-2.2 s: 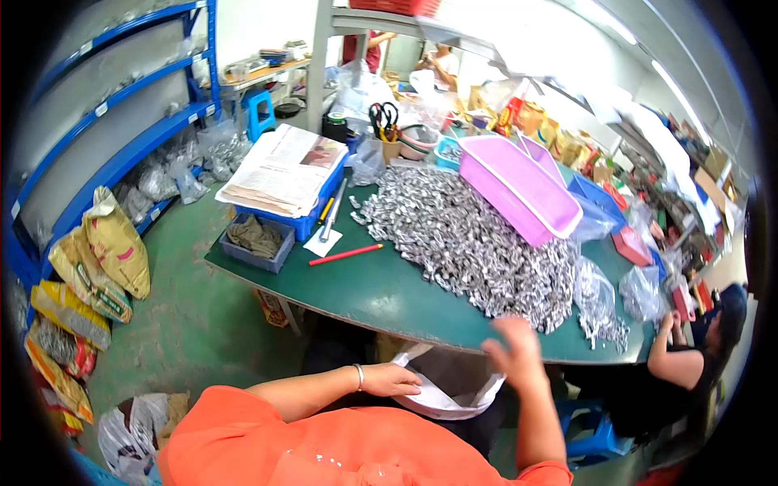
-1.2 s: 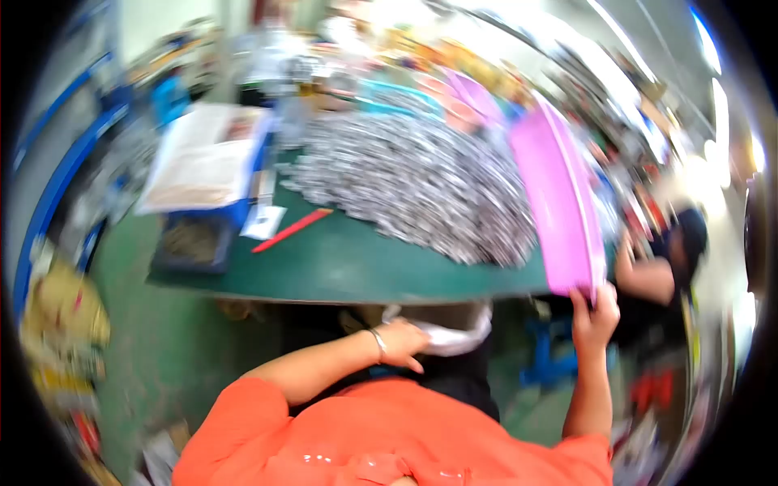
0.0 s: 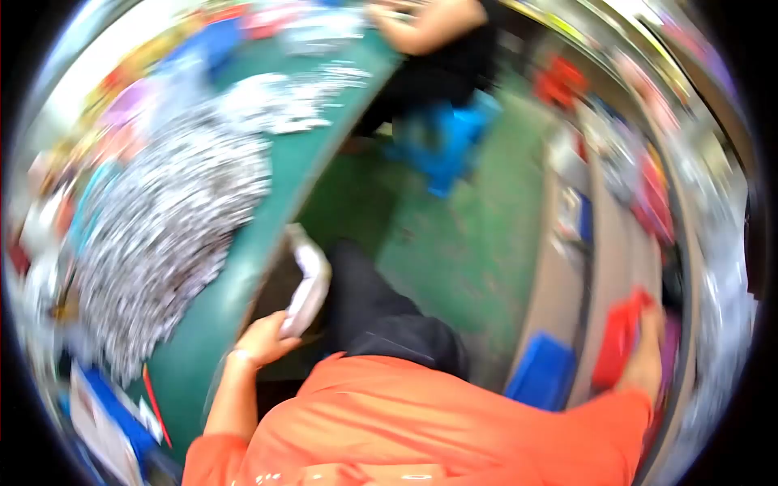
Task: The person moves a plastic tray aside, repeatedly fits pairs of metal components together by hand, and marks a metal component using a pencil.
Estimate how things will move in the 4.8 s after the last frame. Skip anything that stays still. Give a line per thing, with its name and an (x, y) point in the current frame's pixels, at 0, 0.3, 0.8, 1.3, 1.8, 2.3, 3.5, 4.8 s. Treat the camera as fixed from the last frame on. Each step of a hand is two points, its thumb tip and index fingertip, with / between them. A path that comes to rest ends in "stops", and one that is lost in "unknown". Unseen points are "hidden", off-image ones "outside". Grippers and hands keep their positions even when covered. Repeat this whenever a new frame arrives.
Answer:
white woven sack: (298, 286) (289, 308) (282, 319) (281, 338) (266, 367) (253, 380) stops
left hand: (298, 342)/(288, 319) (281, 367)/(278, 359) (308, 380)/(299, 366) (287, 388)/(287, 386) (289, 414)/(276, 403) (264, 398)/(250, 385) (218, 355)/(188, 345) (261, 370)/(259, 365)
right hand: (646, 296)/(648, 304) (468, 215)/(466, 201) (319, 337)/(313, 342) (338, 327)/(337, 329) (304, 391)/(314, 368) (203, 323)/(197, 322) (207, 331)/(184, 312) (236, 311)/(227, 303)

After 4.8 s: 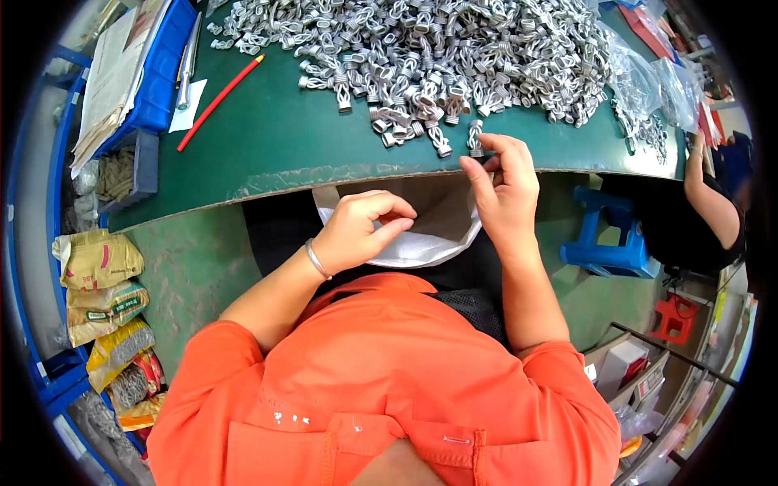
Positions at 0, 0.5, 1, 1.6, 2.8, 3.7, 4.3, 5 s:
silver openwork metal component: (475, 137) (437, 200) (417, 220) (419, 221) (405, 212) hidden hidden hidden
silver openwork metal component: (439, 141) (439, 141) (439, 141) (439, 141) (439, 141) (421, 206) (410, 217) (400, 211)
left hand: (407, 223)/(409, 216) (406, 226)/(408, 180) (393, 225)/(399, 207) (399, 238)/(402, 215) (388, 242)/(393, 220) (395, 217)/(401, 201) (392, 227)/(388, 199) (395, 245)/(392, 232)
right hand: (473, 157)/(480, 143) (453, 214)/(452, 192) (440, 213)/(425, 212) (429, 233)/(454, 205) (434, 212)/(454, 198) (430, 219)/(451, 196) (428, 216)/(425, 204) (429, 205)/(438, 192)

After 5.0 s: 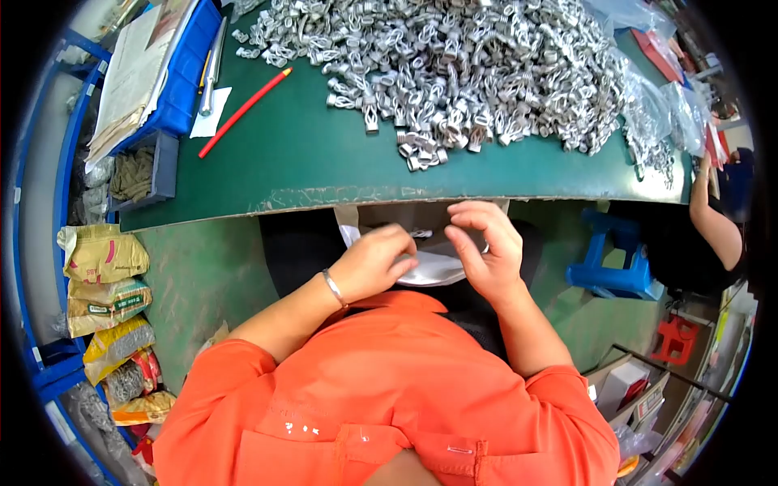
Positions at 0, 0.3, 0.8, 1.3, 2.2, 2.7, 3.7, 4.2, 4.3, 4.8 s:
white woven sack: (423, 245) (419, 241) (417, 249) (405, 246) (403, 239) (418, 242) stops
silver openwork metal component: hidden hidden hidden hidden (421, 156) (443, 202) (426, 227) (426, 234) (423, 234) hidden
left hand: (412, 266)/(410, 253) (448, 286)/(436, 266) (427, 290)/(432, 283) (429, 291)/(430, 282) (416, 267)/(417, 259) (418, 243)/(410, 198) (409, 243)/(406, 217) (411, 245)/(411, 219) (407, 246)/(405, 221) (408, 248)/(406, 232)
right hand: (449, 229)/(459, 218) (438, 135)/(450, 104) (424, 159)/(426, 125) (468, 174)/(473, 160) (425, 165)/(431, 147) (473, 192)/(462, 187) (446, 239)/(470, 217) (440, 251)/(478, 229) (444, 248)/(470, 236) (443, 195)/(452, 183)

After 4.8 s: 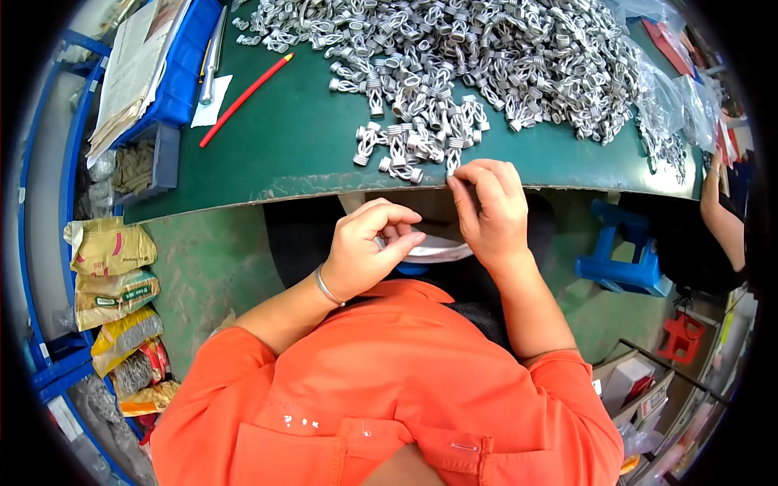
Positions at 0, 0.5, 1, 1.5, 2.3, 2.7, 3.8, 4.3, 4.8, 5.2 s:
white woven sack: (423, 226) (422, 233) (419, 226) (424, 229) (424, 229) (424, 229) (390, 223) (390, 231) (402, 227) (403, 229)
silver openwork metal component: (453, 162) (467, 172) (460, 200) (437, 218) (440, 217) (439, 220) hidden hidden hidden hidden
silver openwork metal component: (400, 170) (400, 170) (400, 170) (400, 170) (400, 170) (400, 170) (402, 172) (401, 208) hidden hidden
left hand: (415, 237)/(413, 220) (397, 279)/(398, 272) (411, 262)/(418, 250) (420, 228)/(420, 207) (418, 236)/(419, 218) (414, 234)/(414, 221) (375, 260)/(388, 251) (383, 268)/(387, 258) stops
right hand: (451, 182)/(461, 169) (488, 178)/(484, 172) (485, 195)/(472, 189) (460, 207)/(448, 204) (447, 228)/(471, 201) (445, 230)/(481, 202) (426, 170)/(416, 169) (422, 213)/(437, 182) (435, 183)/(438, 162) (445, 170)/(451, 154)

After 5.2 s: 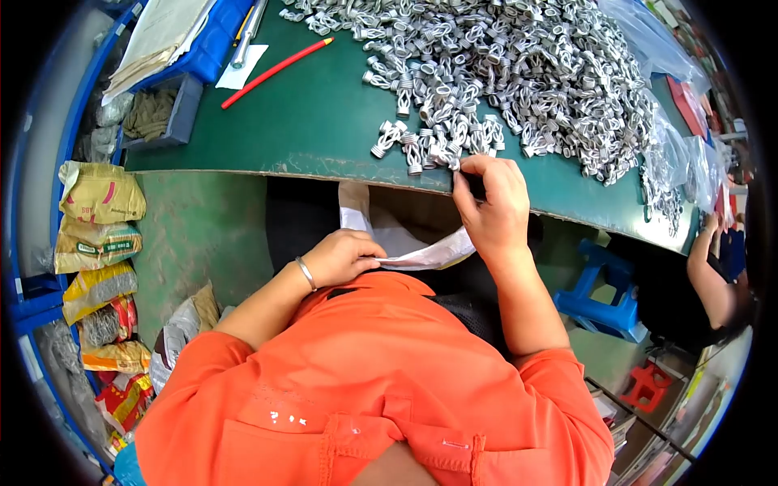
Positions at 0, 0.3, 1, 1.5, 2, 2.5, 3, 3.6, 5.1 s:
white woven sack: (407, 227) (434, 227) stops
silver openwork metal component: (446, 156) (443, 162) (434, 207) (439, 216) hidden hidden hidden hidden hidden
silver openwork metal component: hidden hidden hidden hidden hidden hidden hidden (451, 165) (443, 210)
left hand: (375, 266)/(381, 257) (408, 253)/(412, 243) (414, 210)/(419, 190) (420, 224)/(424, 203) (413, 219)/(413, 196) (411, 205)/(413, 184) (412, 187)/(416, 158) (414, 184)/(416, 143) (422, 221)/(422, 198)
right hand: (458, 179)/(467, 165) (452, 181)/(463, 168) (459, 212)/(449, 203) (449, 235)/(489, 210) (453, 198)/(461, 185) (441, 168)/(453, 162) (439, 157)/(450, 153) (460, 185)/(478, 167) (452, 225)/(485, 214)

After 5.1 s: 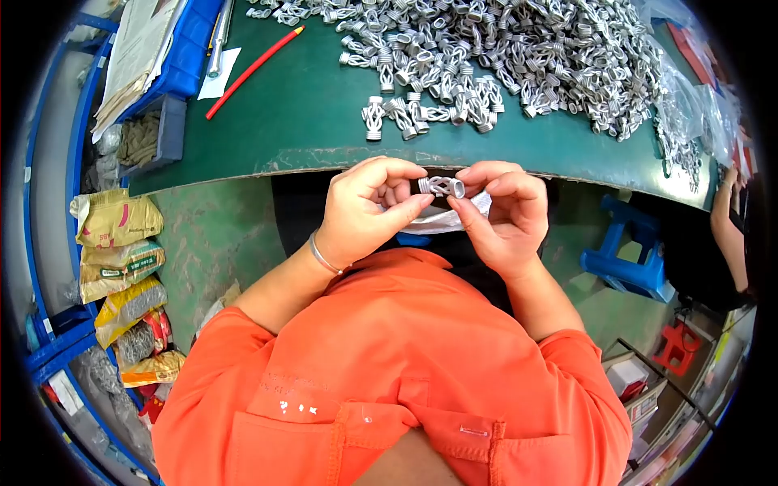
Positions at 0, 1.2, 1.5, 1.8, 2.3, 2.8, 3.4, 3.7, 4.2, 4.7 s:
silver openwork metal component: hidden (437, 122) (437, 122) (437, 122) (439, 122) (440, 162) (440, 183) (443, 179) hidden hidden
silver openwork metal component: hidden (399, 119) (399, 119) (399, 119) (399, 119) (399, 119) (399, 119) (399, 119) (399, 119) (433, 159)
left hand: (421, 200)/(419, 176) (409, 186)/(411, 163) (413, 194)/(412, 170) (412, 196)/(411, 172) (414, 198)/(412, 172) (415, 174)/(414, 143) (427, 204)/(432, 171) (414, 192)/(418, 167) (405, 189)/(408, 172) (410, 173)/(409, 141)
right hand: (452, 202)/(485, 187) (461, 176)/(448, 167) (448, 191)/(450, 173) (454, 201)/(497, 177) (458, 143)/(463, 119) (467, 156)/(461, 150) (458, 192)/(467, 167) (457, 195)/(496, 152) (435, 145)/(431, 129) (459, 152)/(449, 148)

